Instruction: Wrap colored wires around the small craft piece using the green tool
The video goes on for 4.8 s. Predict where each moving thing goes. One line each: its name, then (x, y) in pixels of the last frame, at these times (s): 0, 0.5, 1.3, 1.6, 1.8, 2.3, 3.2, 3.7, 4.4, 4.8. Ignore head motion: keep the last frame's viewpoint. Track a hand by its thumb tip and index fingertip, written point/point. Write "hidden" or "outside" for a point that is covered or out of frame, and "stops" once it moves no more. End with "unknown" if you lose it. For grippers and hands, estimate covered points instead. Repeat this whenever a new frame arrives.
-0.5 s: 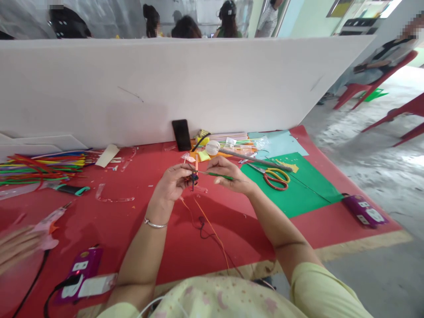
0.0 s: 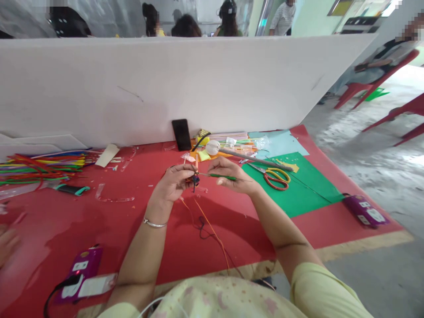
left hand: (195, 173)/(195, 169) (197, 178)/(195, 169) (197, 178)/(196, 170) (198, 177)/(197, 169) (197, 177)/(196, 169) (197, 176)/(197, 167) (194, 177)/(196, 169) (201, 171)/(198, 160) (200, 172)/(197, 162) (197, 173)/(195, 165)
right hand: (217, 186)/(204, 177) (216, 187)/(204, 177) (217, 178)/(207, 180) (218, 168)/(208, 181) (218, 168)/(208, 180) (216, 176)/(204, 176) (218, 182)/(207, 178) (217, 159)/(203, 175) (217, 163)/(205, 176) (218, 169)/(204, 174)

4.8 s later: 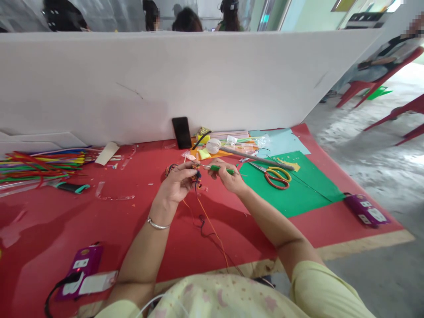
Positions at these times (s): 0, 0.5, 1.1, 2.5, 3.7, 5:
green-handled crochet hook: (217, 169) (218, 171) (213, 173) (208, 145) (216, 151) (222, 161)
small craft piece with trailing multicolored yarn: (197, 175) (195, 175) (201, 173) (195, 154) (205, 156) (203, 159)
left hand: (198, 172)/(196, 164) (195, 172)/(195, 164) (203, 174)/(201, 163) (149, 138)/(153, 125) (207, 152)/(202, 145) (205, 157)/(200, 148)
right hand: (219, 168)/(205, 173) (217, 181)/(204, 170) (218, 166)/(205, 179) (206, 132)/(201, 145) (217, 147)/(207, 157) (207, 159)/(202, 165)

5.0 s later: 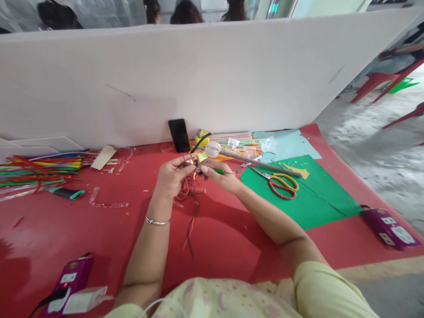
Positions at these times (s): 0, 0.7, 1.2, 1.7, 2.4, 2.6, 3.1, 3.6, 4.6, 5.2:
green-handled crochet hook: (217, 170) (198, 157) (196, 154) (188, 140) (191, 151) (192, 157) (214, 161) (219, 162) (219, 162) (222, 163)
small craft piece with trailing multicolored yarn: (197, 168) (183, 157) (180, 154) (165, 145) (173, 153) (177, 157) (200, 156) (203, 160) (205, 166) (205, 165)
small yellow patterned packet: (203, 136) (201, 135) (206, 133) (168, 256) (166, 265) stops
left hand: (199, 167)/(195, 155) (182, 156)/(177, 145) (179, 155)/(173, 144) (163, 139)/(155, 133) (171, 152)/(165, 143) (176, 158)/(169, 146) (199, 155)/(194, 143) (203, 161)/(197, 147) stops
right hand: (201, 169)/(196, 174) (204, 143)/(207, 142) (212, 136)/(214, 137) (165, 252)/(168, 249) (160, 275)/(168, 261) (166, 257)/(174, 247) (202, 173)/(206, 159) (208, 160)/(210, 161) (209, 154)/(204, 162) (207, 159)/(205, 170)

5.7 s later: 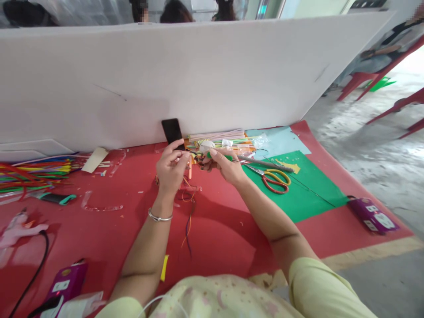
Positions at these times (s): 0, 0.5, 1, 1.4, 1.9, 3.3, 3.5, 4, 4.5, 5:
green-handled crochet hook: (212, 156) (221, 146) (209, 157) (219, 150) (228, 144) (209, 159) (211, 159) (210, 160) (213, 161) (216, 165)
small craft piece with trailing multicolored yarn: (201, 161) (211, 155) (198, 163) (209, 158) (216, 153) (204, 166) (200, 165) (200, 166) (201, 165) (202, 172)
left hand: (187, 151)/(188, 156) (202, 166)/(196, 172) (189, 152)/(190, 139) (169, 145)/(180, 145) (165, 145)/(173, 157) (200, 161)/(184, 133) (197, 158)/(183, 133) (201, 163)/(179, 133) (195, 168)/(198, 153) (198, 175)/(201, 159)
right hand: (210, 149)/(203, 162) (219, 135)/(218, 151) (207, 150)/(205, 163) (219, 138)/(217, 153) (230, 129)/(226, 149) (207, 150)/(205, 165) (207, 152)/(202, 167) (206, 154)/(203, 168) (215, 154)/(207, 166) (214, 160)/(213, 169)

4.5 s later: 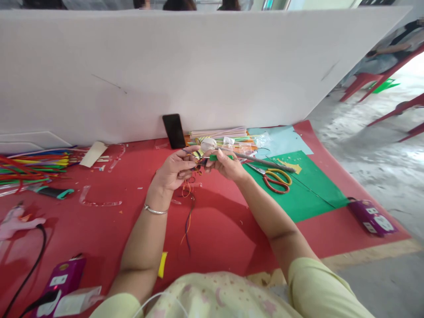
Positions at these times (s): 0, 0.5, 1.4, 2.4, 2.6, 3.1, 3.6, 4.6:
green-handled crochet hook: (215, 158) (217, 162) (218, 166) (214, 171) (212, 172) (211, 170) (218, 169) (209, 159)
small craft piece with trailing multicolored yarn: (202, 163) (203, 169) (207, 176) (197, 161) (197, 162) (194, 165) (193, 167) (201, 162)
left hand: (196, 165)/(199, 150) (199, 172)/(202, 156) (202, 181)/(207, 158) (197, 161)/(189, 142) (197, 162)/(193, 143) (193, 168)/(194, 153) (192, 169)/(194, 156) (202, 158)/(198, 148)
right hand: (217, 151)/(208, 163) (216, 158)/(214, 167) (212, 166)/(211, 173) (201, 167)/(199, 170) (201, 170)/(196, 168) (202, 173)/(196, 169) (207, 170)/(200, 173) (210, 151)/(205, 163)

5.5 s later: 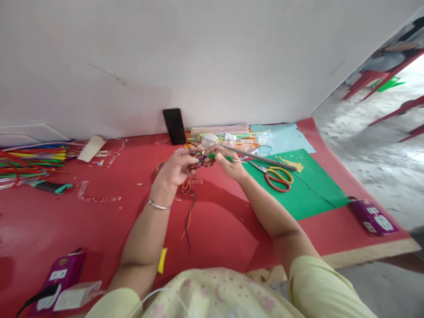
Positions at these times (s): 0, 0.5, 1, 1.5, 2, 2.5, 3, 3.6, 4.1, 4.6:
green-handled crochet hook: (215, 157) (221, 160) (223, 162) stops
left hand: (199, 162)/(203, 151) (193, 162)/(200, 153) (191, 165)/(199, 157) (198, 164)/(200, 155) (197, 165)/(200, 156) stops
right hand: (216, 155)/(207, 162) (213, 160)/(204, 166) (214, 163)/(205, 168) (214, 162)/(204, 167) (213, 163)/(203, 167) (211, 165)/(202, 167) stops

